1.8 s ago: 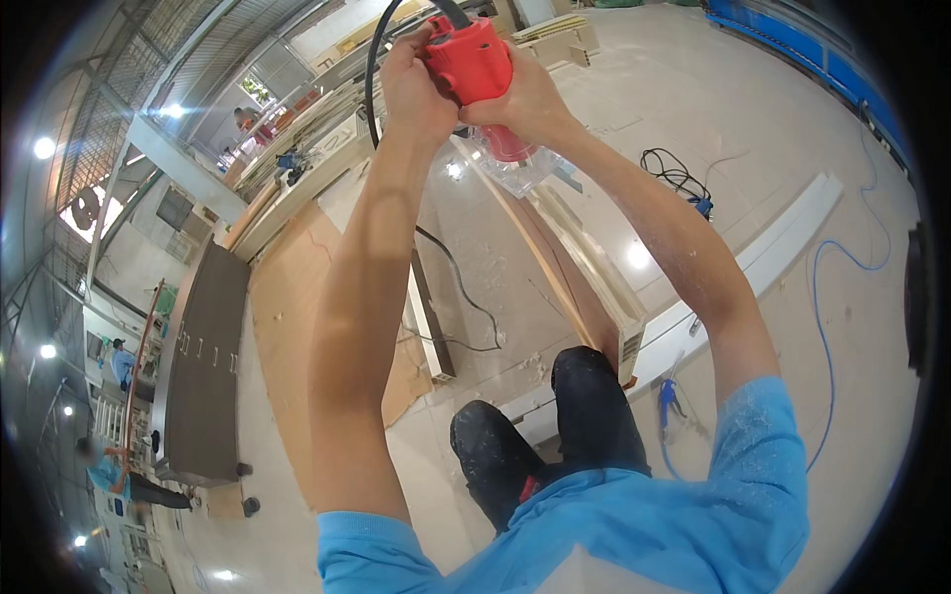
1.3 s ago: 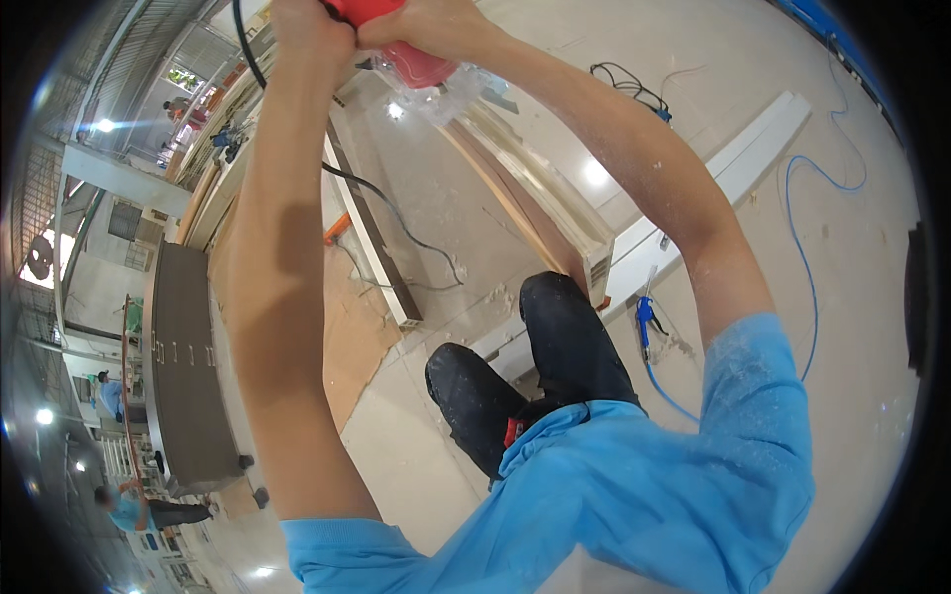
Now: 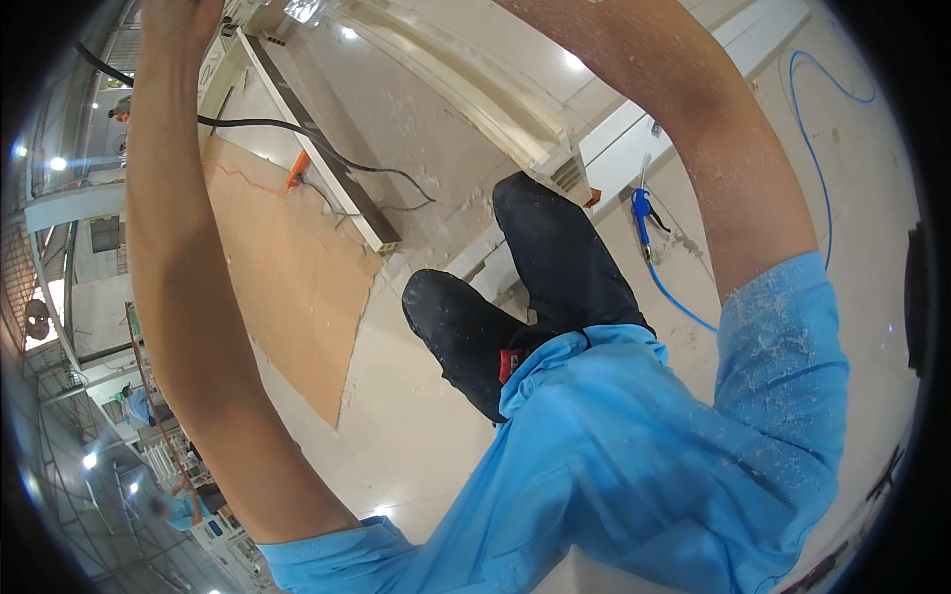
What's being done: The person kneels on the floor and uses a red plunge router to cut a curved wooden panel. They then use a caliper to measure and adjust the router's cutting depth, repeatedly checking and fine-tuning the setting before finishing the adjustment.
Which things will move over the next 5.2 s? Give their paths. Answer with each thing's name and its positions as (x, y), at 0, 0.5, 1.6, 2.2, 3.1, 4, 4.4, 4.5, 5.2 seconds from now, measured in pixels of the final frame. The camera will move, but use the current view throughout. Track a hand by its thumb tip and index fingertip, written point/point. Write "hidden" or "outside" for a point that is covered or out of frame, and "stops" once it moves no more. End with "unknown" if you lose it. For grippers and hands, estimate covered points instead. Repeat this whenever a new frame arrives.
red trim router: (302, 9) (307, 17) outside (311, 24) (336, 32) (325, 28) (339, 25) stops
right hand: outside outside outside (264, 1)/outside outside outside stops

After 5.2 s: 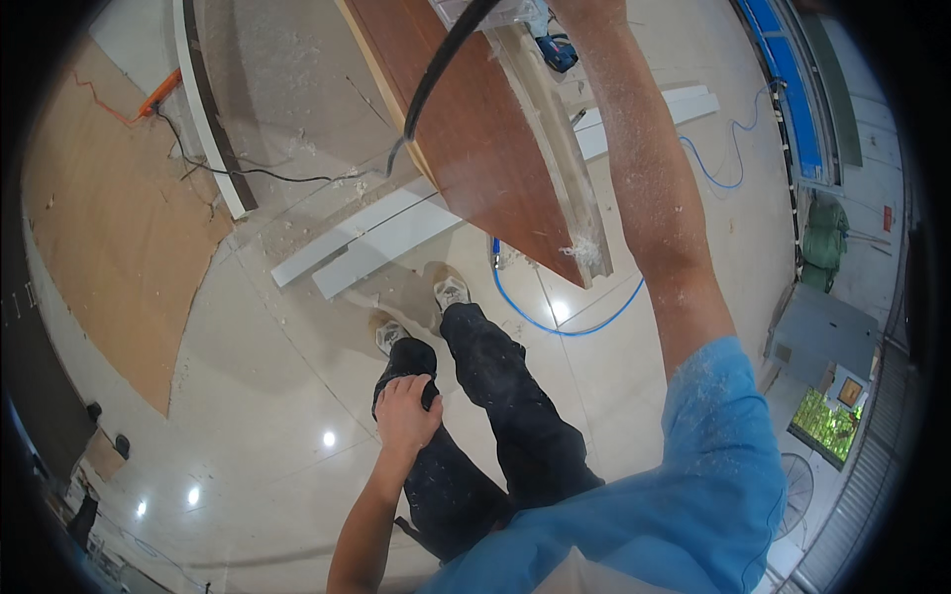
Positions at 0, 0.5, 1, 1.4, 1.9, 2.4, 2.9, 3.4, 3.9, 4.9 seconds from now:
red trim router: (493, 9) (473, 12) outside (487, 0) (485, 8) (486, 6) (489, 7) (482, 9) (487, 6) (494, 14)
left hand: (437, 400)/(427, 379) (438, 405)/(428, 385) (445, 433)/(438, 417) (461, 449)/(455, 434) stops

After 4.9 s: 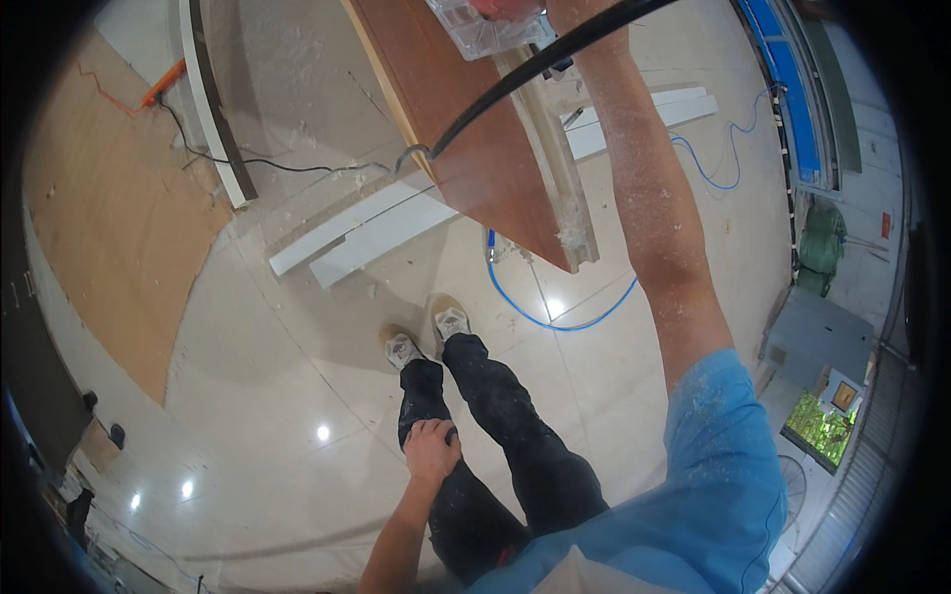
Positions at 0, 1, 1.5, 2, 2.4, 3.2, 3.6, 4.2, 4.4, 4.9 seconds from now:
red trim router: (493, 13) (495, 15) (496, 18) (497, 23) (504, 21) (496, 22) (500, 27) stops
right hand: outside outside (488, 2)/outside (485, 14)/outside (484, 18)/outside (501, 25)/outside (498, 39)/outside (496, 56)/(527, 2) (503, 57)/(534, 3) (503, 71)/(533, 17)

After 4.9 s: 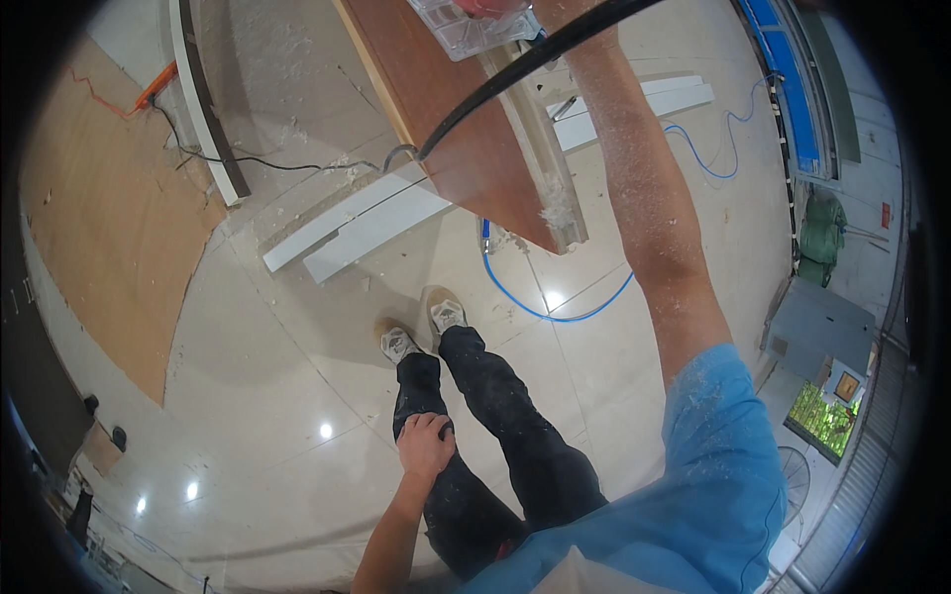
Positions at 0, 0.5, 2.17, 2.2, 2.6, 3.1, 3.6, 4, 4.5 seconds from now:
red trim router: (481, 13) (482, 17) hidden hidden (658, 540) (669, 475) (669, 306) (588, 214) (525, 183)
right hand: (483, 51)/outside (490, 69)/(520, 13) unknown

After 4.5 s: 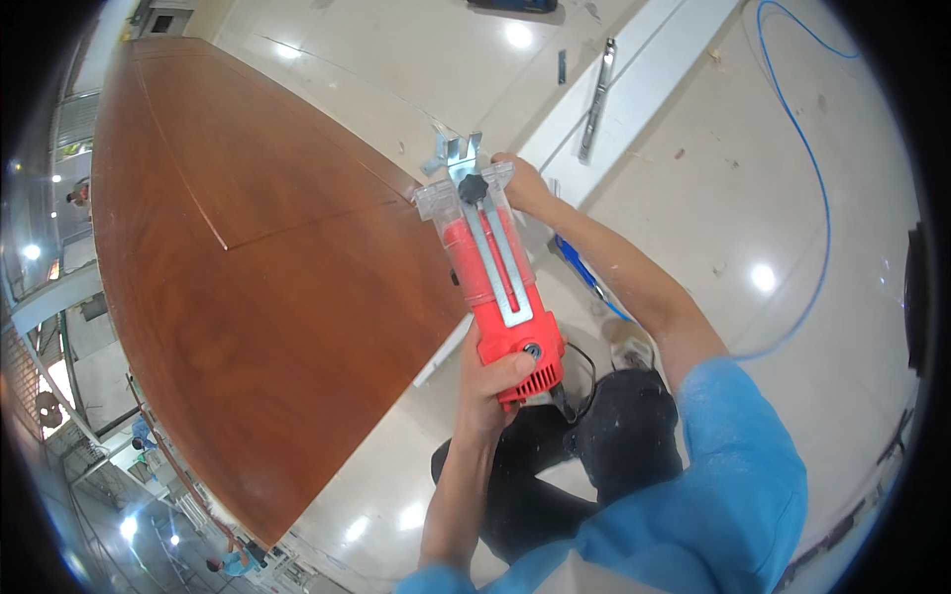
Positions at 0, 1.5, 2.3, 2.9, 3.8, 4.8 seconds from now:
red trim router: (495, 282) (504, 315) (509, 351) (506, 345) (551, 300) (587, 320)
metal router edge guide: (437, 151) (758, 156) (680, 258) (627, 239) (723, 301) (715, 316)
left hand: (530, 358)/(532, 300) (531, 372)/(526, 312) (533, 400)/(535, 348) (530, 388)/(533, 340) (566, 331)/(560, 299) (576, 362)/(576, 313)
right hand: (485, 176)/(496, 167) (741, 119)/(731, 104) (738, 164)/(733, 142) (698, 156)/(694, 143) (695, 262)/(691, 253) (707, 303)/(703, 293)

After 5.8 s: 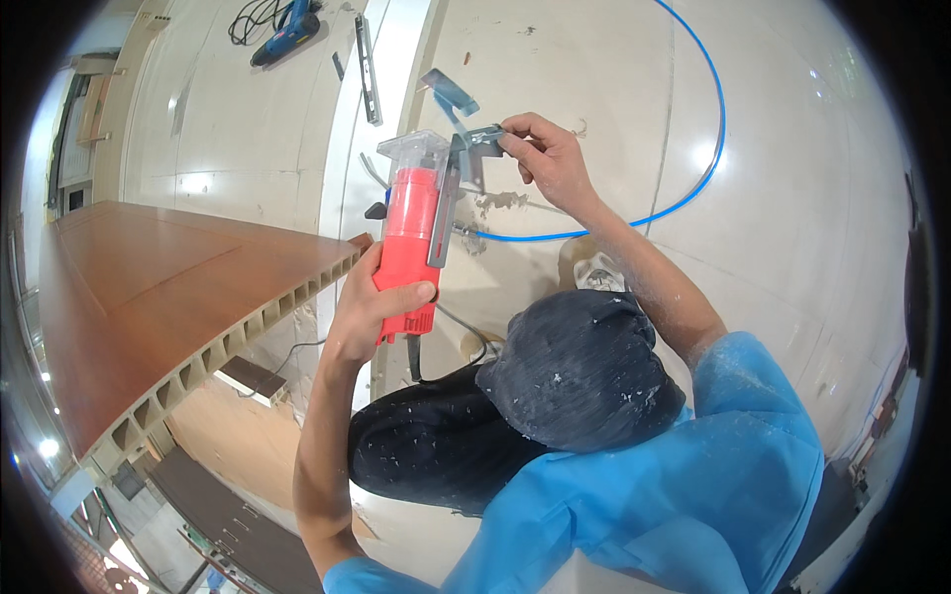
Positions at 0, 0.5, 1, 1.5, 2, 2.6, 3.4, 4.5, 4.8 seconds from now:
red trim router: (412, 241) (424, 247) (420, 225) (468, 179) (470, 179) (464, 148) stops
metal router edge guide: (464, 131) (475, 125) (544, 121) (541, 151) (535, 134) (485, 169) (477, 164) (484, 176) (487, 176)
left hand: (432, 286)/(422, 252) (446, 265)/(444, 260) (441, 250)/(430, 235) (494, 212)/(465, 193) (497, 203)/(469, 191) (493, 185)/(498, 171) (498, 198)/(482, 180) (490, 214)/(485, 196) (492, 211)/(487, 196)
right hand: (503, 142)/(497, 136) (489, 145)/(487, 148) (564, 139)/(562, 139) (579, 154)/(576, 149) (561, 137)/(561, 131) (519, 143)/(512, 139) (502, 174)/(489, 161) (499, 198)/(498, 187) (511, 202)/(506, 191)

